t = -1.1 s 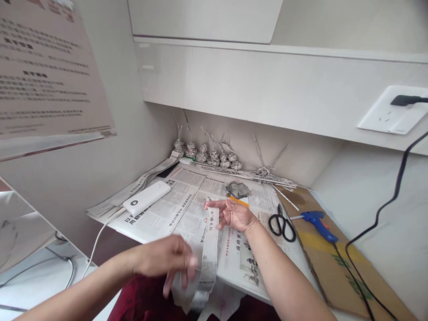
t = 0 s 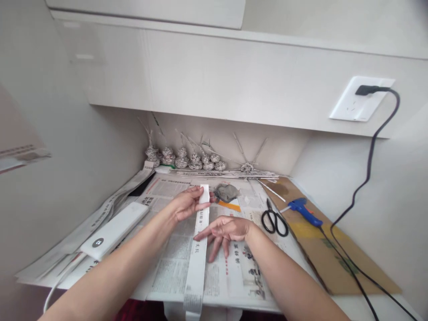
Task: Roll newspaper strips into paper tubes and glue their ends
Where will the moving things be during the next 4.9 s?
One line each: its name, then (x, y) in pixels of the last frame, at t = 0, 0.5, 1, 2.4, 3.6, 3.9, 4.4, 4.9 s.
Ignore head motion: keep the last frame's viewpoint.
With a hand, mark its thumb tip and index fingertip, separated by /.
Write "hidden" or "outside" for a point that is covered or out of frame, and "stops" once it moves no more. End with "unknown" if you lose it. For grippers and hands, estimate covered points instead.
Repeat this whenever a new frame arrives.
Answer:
long newspaper strip: (199, 248) (201, 255) (204, 253) (209, 251) stops
left hand: (204, 190)/(207, 190) (215, 202)/(218, 203) (215, 199)/(218, 200) (222, 205)/(227, 206) (221, 200)/(225, 202) (220, 199)/(224, 202) (219, 198)/(223, 200) (223, 200)/(226, 204)
right hand: (212, 230)/(199, 240) (228, 198)/(225, 193) (228, 194)/(227, 199) (227, 190)/(229, 189) (226, 189)/(227, 190) (223, 186)/(225, 187) (227, 192)/(228, 185) (226, 201)/(221, 198)

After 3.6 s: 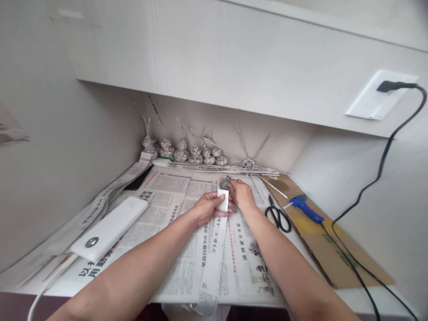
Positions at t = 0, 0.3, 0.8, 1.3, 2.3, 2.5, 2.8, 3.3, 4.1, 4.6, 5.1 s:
left hand: (227, 196)/(230, 198) (226, 194)/(230, 198) (225, 193)/(228, 196) (230, 196)/(232, 200) (233, 201)/(234, 206) (233, 201)/(234, 206) (234, 202)/(234, 206) (236, 207)/(235, 205) (235, 206)/(235, 206) (236, 206)/(235, 208) (237, 209)/(233, 210)
right hand: (230, 185)/(230, 185) (227, 181)/(228, 182) (231, 187)/(232, 181) (233, 196)/(226, 194) (231, 196)/(227, 197) (232, 196)/(228, 198) (231, 196)/(229, 198) (230, 196)/(230, 199) (231, 198)/(225, 198) (232, 197)/(229, 200) (232, 197)/(229, 199)

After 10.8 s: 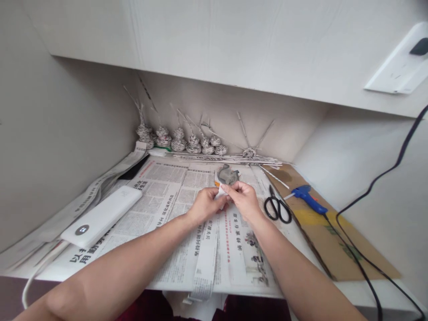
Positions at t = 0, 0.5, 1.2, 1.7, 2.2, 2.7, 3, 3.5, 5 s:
left hand: (231, 196)/(228, 202) (232, 196)/(232, 202) (233, 195)/(233, 199) (234, 198)/(234, 202) (234, 198)/(235, 205) (236, 201)/(236, 206) (236, 199)/(236, 206) (237, 202)/(238, 209) (239, 205)/(239, 213)

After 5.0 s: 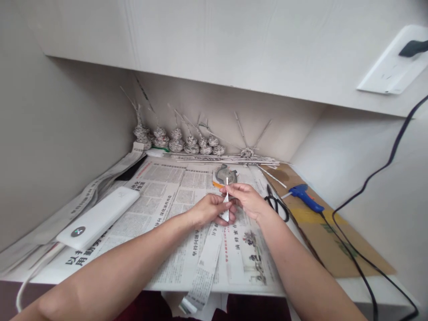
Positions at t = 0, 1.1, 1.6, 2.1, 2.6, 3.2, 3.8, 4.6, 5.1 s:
long newspaper strip: (213, 239) (214, 238) (214, 237) (212, 237) (213, 235) (214, 234) (213, 234) (213, 231) (212, 228)
right hand: (226, 186)/(224, 191) (225, 189)/(222, 194) (224, 190)/(225, 194) (226, 185)/(227, 191) (224, 189)/(226, 192) (225, 187)/(224, 191) (226, 187)/(227, 190) (236, 177)/(230, 182) (222, 175)/(222, 174)

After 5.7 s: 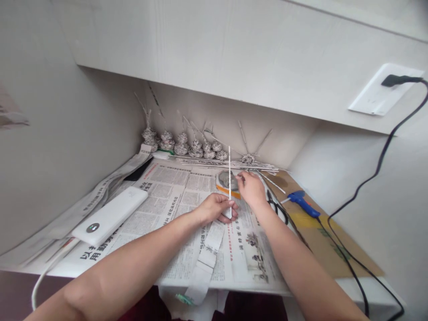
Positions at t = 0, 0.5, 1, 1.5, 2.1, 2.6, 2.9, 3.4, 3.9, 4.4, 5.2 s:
long newspaper strip: (217, 228) (220, 229) (225, 225) (232, 222) stops
left hand: (238, 201)/(238, 208) (242, 207)/(239, 215) (242, 210)/(240, 216) (242, 211)/(240, 218) (243, 211)/(241, 217) (242, 210)/(241, 216) (243, 212)/(242, 218) (245, 214)/(243, 221) stops
right hand: (236, 177)/(236, 176) (231, 191)/(229, 195) (234, 193)/(231, 197) (234, 192)/(232, 196) (235, 192)/(231, 195) (234, 193)/(231, 197) (235, 193)/(233, 197) (235, 193)/(230, 196) (236, 192)/(235, 197) (236, 194)/(233, 198) (238, 192)/(235, 194)

